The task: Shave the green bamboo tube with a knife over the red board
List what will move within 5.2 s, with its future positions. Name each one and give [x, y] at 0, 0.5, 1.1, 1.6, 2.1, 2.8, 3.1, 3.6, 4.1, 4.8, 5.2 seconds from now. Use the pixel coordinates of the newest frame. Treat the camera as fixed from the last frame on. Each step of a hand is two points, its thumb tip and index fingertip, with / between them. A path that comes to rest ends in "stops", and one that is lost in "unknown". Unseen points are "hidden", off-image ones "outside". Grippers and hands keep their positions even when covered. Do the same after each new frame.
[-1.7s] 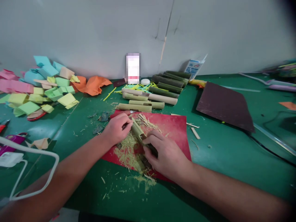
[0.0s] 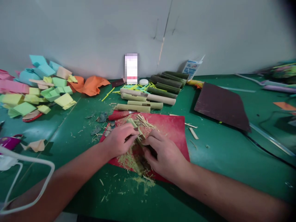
small knife blade: [138, 131] [130, 118] [129, 117] [134, 124] [137, 131] [135, 124] [130, 119] [129, 115] [131, 121] [138, 130] [129, 118]
left hand: [135, 128]/[135, 130] [130, 122]/[131, 124] [127, 120]/[129, 120] [133, 125]/[133, 127] [135, 127]/[134, 131] [134, 127]/[135, 129] [129, 120]/[130, 122] [130, 122]/[130, 125] [133, 126]/[134, 129] [134, 126]/[134, 130] [131, 123]/[132, 126]
right hand: [147, 145]/[144, 146] [146, 145]/[144, 145] [147, 143]/[145, 140] [147, 143]/[145, 142] [146, 145]/[145, 145] [147, 143]/[146, 144] [147, 144]/[146, 144] [148, 143]/[147, 143] [147, 143]/[147, 143] [147, 144]/[148, 144] [147, 143]/[147, 142]

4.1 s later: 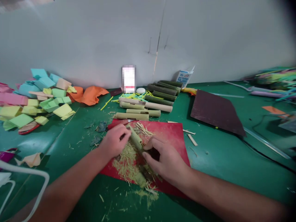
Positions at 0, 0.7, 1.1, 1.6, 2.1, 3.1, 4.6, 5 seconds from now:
small knife blade: [130, 131] [137, 140] [128, 128] [131, 129] [130, 127] [134, 132] [137, 137] [129, 125]
left hand: [132, 136]/[133, 139] [133, 135]/[133, 140] [130, 133]/[131, 136] [130, 132]/[132, 132] [129, 128]/[129, 129] [138, 139]/[137, 143] [136, 141]/[138, 141] [129, 126]/[129, 127]
right hand: [147, 153]/[147, 153] [147, 154]/[147, 154] [147, 153]/[146, 152] [145, 154]/[145, 146] [149, 155]/[150, 152] [147, 155]/[151, 152] stops

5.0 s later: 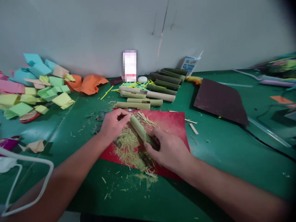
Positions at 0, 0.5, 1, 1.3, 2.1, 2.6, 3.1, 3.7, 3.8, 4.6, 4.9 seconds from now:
small knife blade: [130, 113] [134, 117] [147, 132] [147, 130] [128, 117] [128, 117] [126, 119] [126, 118] stops
left hand: [130, 115]/[130, 116] [135, 117]/[134, 123] [145, 131]/[146, 133] [141, 126]/[142, 128] [129, 119]/[132, 118] [129, 117]/[132, 116] [127, 120]/[129, 118] [127, 119]/[130, 118] stops
right hand: [148, 143]/[153, 141] [147, 140]/[151, 131] [153, 135]/[154, 138] [154, 133]/[156, 138] [149, 143]/[155, 137] [154, 142]/[156, 142] [157, 143]/[154, 132] [154, 143]/[153, 135] [155, 142]/[152, 135] [153, 141]/[151, 138] [153, 143]/[150, 133]

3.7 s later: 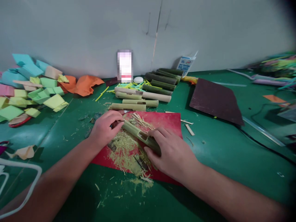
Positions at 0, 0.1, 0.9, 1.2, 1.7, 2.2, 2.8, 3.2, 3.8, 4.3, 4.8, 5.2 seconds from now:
small knife blade: [121, 121] [121, 120] [123, 121] [122, 119] [121, 116] [121, 116] [126, 126] [130, 123] [128, 122] [130, 122] [127, 123] [127, 126]
left hand: [122, 122]/[125, 120] [122, 122]/[125, 120] [124, 122]/[126, 121] [124, 120]/[125, 119] [121, 118]/[122, 117] [121, 117]/[121, 116] [128, 127]/[131, 124] [130, 125]/[133, 125] [130, 127]/[133, 127] [130, 126]/[132, 125] [129, 124]/[130, 121] [128, 127]/[130, 123]
right hand: [150, 146]/[148, 137] [150, 145]/[148, 137] [149, 144]/[147, 140] [149, 146]/[146, 135] [152, 139]/[148, 135] [149, 144]/[146, 136] [148, 146]/[146, 138] stops

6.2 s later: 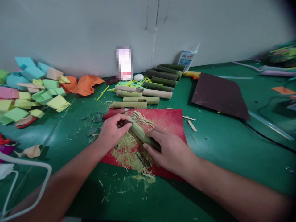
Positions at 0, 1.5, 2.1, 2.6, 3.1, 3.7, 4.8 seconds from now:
small knife blade: [129, 122] [130, 124] [134, 127] [133, 126] [132, 122] [136, 128] [138, 128]
left hand: [131, 124]/[131, 121] [131, 125]/[132, 123] [131, 127]/[134, 127] [132, 126]/[133, 127] [134, 125]/[134, 126] stops
right hand: [147, 144]/[146, 138] [148, 144]/[146, 138] [148, 144]/[146, 140] [148, 143]/[148, 141] [147, 144]/[148, 142] stops

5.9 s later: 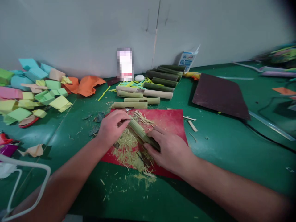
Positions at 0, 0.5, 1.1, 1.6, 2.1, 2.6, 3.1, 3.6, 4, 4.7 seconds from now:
small knife blade: [129, 120] [136, 128] [140, 127] [145, 134] [144, 139] [145, 136] [123, 116] [129, 122] stops
left hand: [129, 121]/[131, 120] [134, 128]/[137, 127] [140, 129]/[140, 127] [142, 134]/[142, 133] [142, 137]/[144, 137] [142, 139]/[145, 132] [123, 118]/[123, 116] [131, 125]/[129, 121] [130, 123]/[132, 119] [131, 121]/[133, 118]
right hand: [148, 144]/[148, 140] [149, 145]/[148, 141] [148, 139]/[148, 134] [151, 138]/[149, 138] [150, 140]/[147, 140] [151, 137]/[152, 141] [147, 141]/[148, 132] [149, 141]/[151, 139] stops

